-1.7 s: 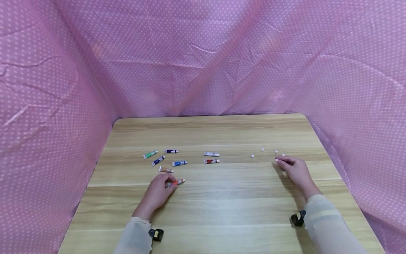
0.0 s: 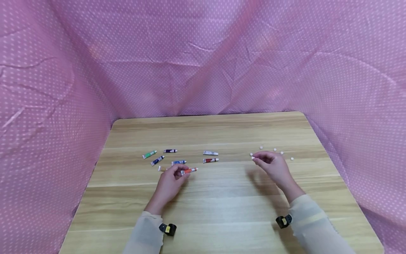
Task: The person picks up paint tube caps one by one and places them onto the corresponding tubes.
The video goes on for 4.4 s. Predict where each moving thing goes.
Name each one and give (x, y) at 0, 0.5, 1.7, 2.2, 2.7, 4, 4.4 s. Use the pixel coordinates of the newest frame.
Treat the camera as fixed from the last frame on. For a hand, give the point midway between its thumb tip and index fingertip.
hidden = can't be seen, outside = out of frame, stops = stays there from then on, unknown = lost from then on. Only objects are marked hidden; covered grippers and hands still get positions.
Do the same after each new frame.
orange paint tube: (189, 171) (197, 171) (208, 173) (208, 174) (207, 173) (208, 175) (210, 179)
small white cap: (252, 158) (238, 164) (219, 172) (218, 173) (217, 172) (220, 174) (221, 178)
left hand: (187, 172) (195, 172) (206, 174) (206, 174) (205, 173) (206, 175) (207, 179)
right hand: (250, 157) (235, 164) (216, 172) (216, 173) (214, 172) (219, 172) (219, 179)

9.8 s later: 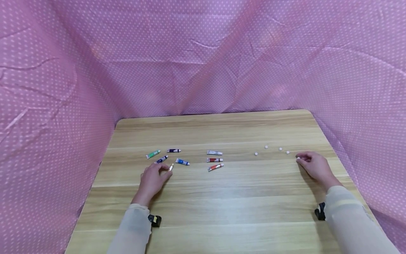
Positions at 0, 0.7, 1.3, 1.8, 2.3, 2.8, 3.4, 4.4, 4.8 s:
ochre paint tube: (170, 169) (170, 168) (168, 169) (167, 171) (167, 171) (168, 168) (176, 166) (207, 171) (213, 175)
small white cap: (298, 158) (298, 157) (299, 155) (302, 154) (301, 154) (287, 151) (265, 152) (228, 168) (224, 172)
left hand: (168, 170) (169, 168) (168, 168) (167, 170) (167, 169) (168, 165) (175, 166) (206, 171) (211, 174)
right hand: (293, 158) (294, 156) (295, 154) (296, 153) (297, 153) (284, 150) (261, 151) (225, 169) (221, 173)

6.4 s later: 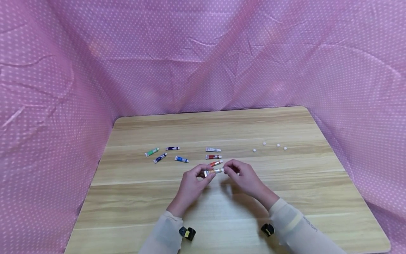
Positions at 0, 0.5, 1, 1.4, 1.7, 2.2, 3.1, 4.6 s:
left hand: (211, 172) (213, 173) (215, 175) (215, 174) (214, 174) (211, 173) (174, 161) (179, 158)
right hand: (221, 169) (221, 171) (223, 174) (230, 167) (238, 162) (265, 153) (289, 153) (281, 147)

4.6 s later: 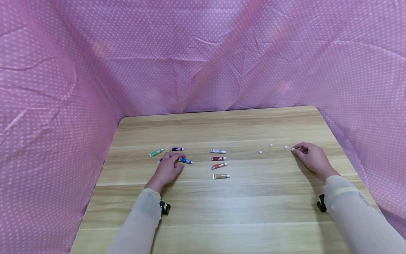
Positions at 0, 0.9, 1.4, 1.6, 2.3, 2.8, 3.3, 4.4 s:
bright blue paint tube: (185, 161) (185, 165) (184, 164) (185, 165) (190, 165) (201, 165) (216, 170) (221, 172)
small white cap: (293, 150) (301, 150) (299, 149) (296, 149) (279, 150) (264, 157) (240, 167) (232, 171)
left hand: (182, 160) (182, 166) (181, 165) (182, 166) (187, 166) (197, 166) (212, 172) (216, 172)
right hand: (290, 150) (296, 150) (294, 148) (292, 149) (275, 149) (259, 157) (237, 167) (228, 169)

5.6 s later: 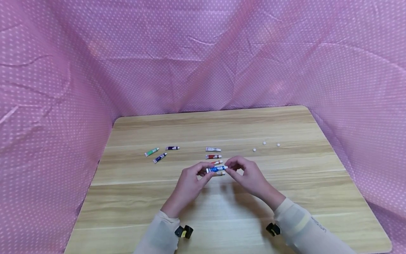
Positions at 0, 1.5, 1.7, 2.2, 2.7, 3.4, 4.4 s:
bright blue paint tube: (216, 169) (213, 181) stops
small white cap: (226, 167) (220, 181) stops
left hand: (212, 170) (209, 182) (208, 182) (208, 181) (187, 173) (160, 164) (156, 159)
right hand: (223, 167) (232, 165) (234, 163) (241, 161) (252, 159) (277, 145) (275, 143)

